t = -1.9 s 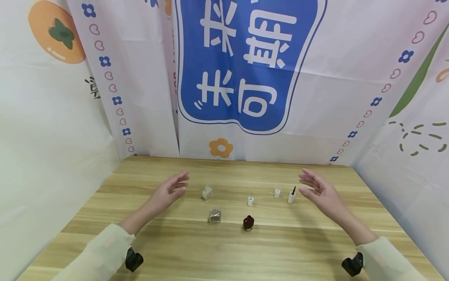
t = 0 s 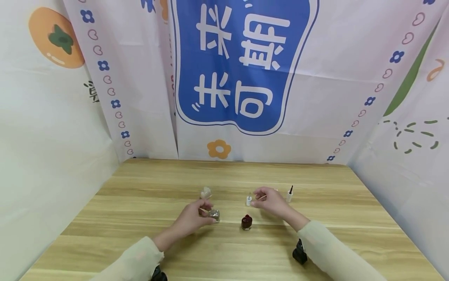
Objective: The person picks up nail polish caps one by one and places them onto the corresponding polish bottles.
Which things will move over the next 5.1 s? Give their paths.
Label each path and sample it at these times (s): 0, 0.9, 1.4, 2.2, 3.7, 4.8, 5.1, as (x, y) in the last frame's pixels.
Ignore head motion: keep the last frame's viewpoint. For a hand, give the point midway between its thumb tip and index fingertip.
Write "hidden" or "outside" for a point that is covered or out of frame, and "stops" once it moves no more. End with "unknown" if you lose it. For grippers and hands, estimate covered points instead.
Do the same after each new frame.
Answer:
silver glitter nail polish bottle: (215, 215) (214, 216) (214, 216) (215, 208) (224, 199) (232, 205) (232, 205)
white polish cap with pale brush: (249, 201) (249, 201) (249, 201) (252, 197) (259, 191) (251, 200) (250, 201)
left hand: (209, 213) (207, 217) (207, 217) (209, 210) (218, 200) (225, 205) (226, 206)

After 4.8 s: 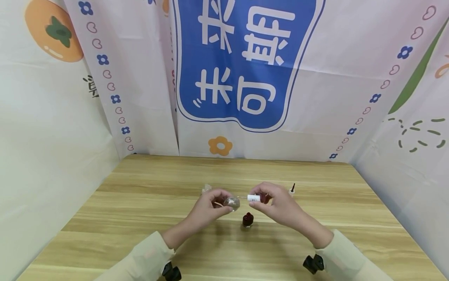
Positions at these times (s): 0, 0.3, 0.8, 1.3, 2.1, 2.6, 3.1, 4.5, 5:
white polish cap with pale brush: (253, 198) (252, 200) (252, 200) (249, 198) (244, 197) stops
right hand: (243, 201) (243, 202) (242, 202) (240, 200) (234, 201) stops

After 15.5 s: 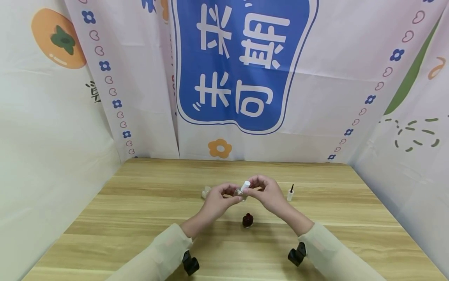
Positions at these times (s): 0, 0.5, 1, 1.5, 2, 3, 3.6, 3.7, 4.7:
right hand: (238, 188) (239, 186) (238, 186) (237, 189) (238, 190) (236, 192) (237, 192) (237, 192) (253, 188)

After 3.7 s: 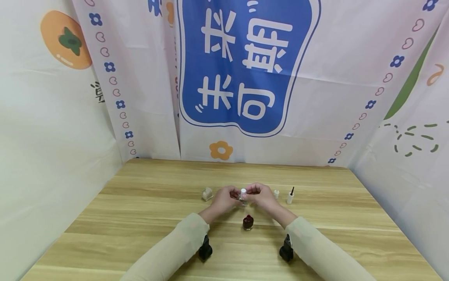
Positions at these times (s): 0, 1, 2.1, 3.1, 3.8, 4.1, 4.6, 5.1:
left hand: (236, 199) (233, 200) (238, 214) (244, 223) stops
right hand: (238, 193) (254, 189) (291, 187) (289, 194) (284, 199) stops

